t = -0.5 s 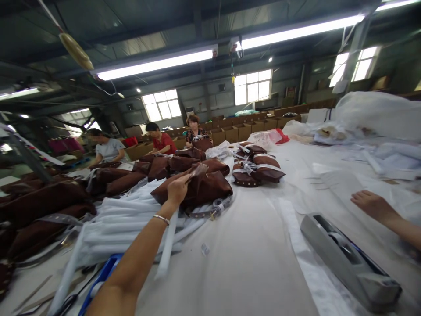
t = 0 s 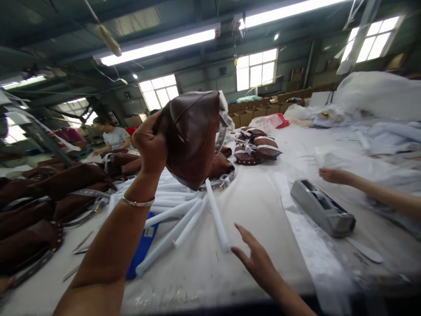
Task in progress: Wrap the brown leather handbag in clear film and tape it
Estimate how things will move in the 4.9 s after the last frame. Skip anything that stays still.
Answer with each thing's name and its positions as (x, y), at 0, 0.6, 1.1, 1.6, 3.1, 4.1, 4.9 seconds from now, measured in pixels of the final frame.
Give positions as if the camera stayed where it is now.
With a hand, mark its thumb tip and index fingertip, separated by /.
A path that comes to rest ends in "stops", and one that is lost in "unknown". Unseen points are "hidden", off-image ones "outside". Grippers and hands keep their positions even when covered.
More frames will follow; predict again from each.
brown leather handbag: (191, 139) (160, 206) (236, 259) (247, 255) (236, 232) (238, 232) (235, 217)
left hand: (168, 118)/(166, 111) (100, 196)/(109, 179) (228, 257)/(236, 241) (221, 275)/(225, 239) (216, 253)/(223, 251) (223, 256)/(236, 252) (219, 236)/(233, 232)
right hand: (234, 250)/(234, 229) (195, 231)/(194, 227) (264, 271)/(247, 257) (297, 262)/(287, 247) (252, 260)/(235, 255) (249, 259)/(235, 259) (245, 241)/(233, 240)

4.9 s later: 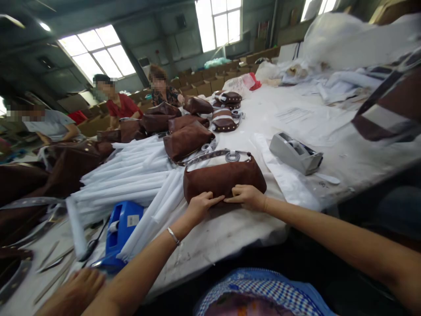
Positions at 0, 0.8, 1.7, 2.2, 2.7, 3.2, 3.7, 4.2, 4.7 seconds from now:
brown leather handbag: (224, 180) (221, 178) (220, 179) (217, 178) (211, 148) (229, 208) (225, 208) (221, 211) (222, 210)
left hand: (210, 202)/(223, 195) (213, 185)/(211, 171) (214, 188)/(212, 174) (202, 187)/(200, 174) (224, 181)/(219, 167) (247, 251)/(245, 233) (207, 238)/(218, 225) (200, 232)/(212, 220) (215, 221)/(219, 214)
right hand: (236, 199)/(225, 201) (218, 188)/(211, 175) unknown

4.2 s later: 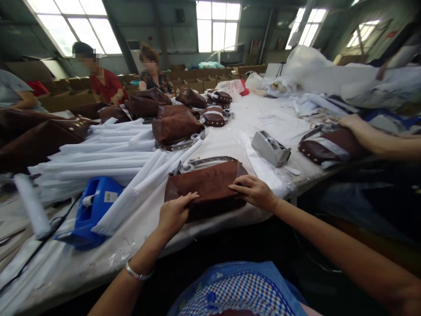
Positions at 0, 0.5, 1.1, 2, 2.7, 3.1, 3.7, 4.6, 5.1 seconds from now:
white foam roll: hidden hidden hidden hidden (166, 160) (169, 166) (221, 148) (221, 204) (223, 207)
left hand: (185, 206)/(198, 195) (200, 196)/(205, 191) (192, 212)/(202, 205) (212, 193)/(209, 175) (216, 202)/(216, 183) unknown
right hand: (239, 193)/(230, 186) (237, 188)/(228, 181) (237, 200)/(229, 201) (213, 191)/(205, 175) (207, 166)/(201, 163) (187, 156)/(182, 157) (247, 150)/(241, 144) (224, 206)/(218, 204) (243, 201)/(229, 196)

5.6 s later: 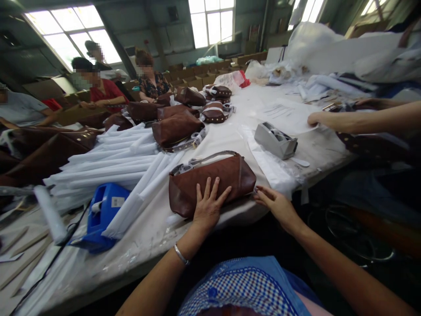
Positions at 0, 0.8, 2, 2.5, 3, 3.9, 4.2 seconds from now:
brown leather handbag: (211, 185) (207, 183) (192, 168) (191, 167) (206, 179) (207, 183) (208, 183)
white foam roll: (227, 209) (225, 201) (209, 160) (208, 160) (231, 186) (173, 217) (175, 217)
clear film strip: hidden hidden (253, 166) (235, 175) (226, 167) (213, 153) (222, 147)
left hand: (217, 201)/(231, 187) (221, 202)/(227, 185) (193, 183)/(191, 162) (191, 183)/(189, 162) (209, 196)/(219, 182) (219, 195)/(226, 183) (218, 196)/(226, 183)
right hand: (258, 191)/(257, 187) (245, 178)/(239, 179) (255, 176)/(250, 179) (224, 181)/(224, 167) unknown

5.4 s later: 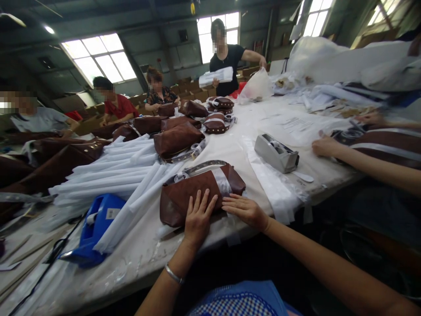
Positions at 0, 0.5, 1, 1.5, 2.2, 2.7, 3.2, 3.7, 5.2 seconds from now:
brown leather handbag: (201, 193) (201, 194) (200, 194) (199, 193) (199, 193) (200, 194) (200, 193) (197, 194) (193, 197)
clear film strip: (222, 183) (223, 184) (224, 191) (223, 186) stops
left hand: (206, 211)/(216, 196) (217, 210)/(229, 199) (214, 211)/(228, 198) (215, 211)/(228, 199) (224, 205)/(228, 200) (224, 205)/(227, 201) (224, 206)/(228, 203) (221, 205)/(225, 205) (217, 204)/(226, 191)
right hand: (232, 211)/(222, 209) (238, 229)/(229, 224) (239, 232)/(229, 232) (238, 214)/(232, 205) (235, 206)/(229, 203) (244, 228)/(232, 228) (244, 222)/(233, 223) (234, 196)/(226, 196) (280, 146)/(284, 150)

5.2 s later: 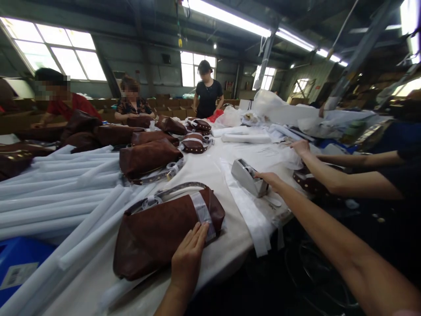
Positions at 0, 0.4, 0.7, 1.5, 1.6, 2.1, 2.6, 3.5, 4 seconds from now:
brown leather handbag: (168, 233) (168, 231) (168, 230) (167, 231) (169, 230) (171, 227) (170, 226) (174, 226) (170, 224)
white foam roll: (122, 291) (123, 288) (121, 289) (116, 292) (118, 291) (118, 290) (112, 297) hidden hidden
clear film strip: (203, 213) (203, 212) (203, 213) (199, 211) (199, 209) (201, 212) (206, 222) (200, 213) (194, 203)
left hand: (196, 239)/(208, 223) (197, 240)/(208, 223) (197, 240)/(209, 223) (197, 240)/(207, 225) (197, 240)/(206, 225) (196, 239)/(206, 225) (173, 260)/(181, 240) (131, 271)/(152, 252) (145, 274)/(145, 256)
right hand: (254, 172)/(257, 176) (269, 172)/(267, 173) (267, 186)/(269, 190) (205, 222)/(208, 224) (202, 216)/(203, 217) (196, 179)/(199, 177) (187, 207)/(183, 197) (187, 244)/(179, 244) (173, 234)/(167, 229)

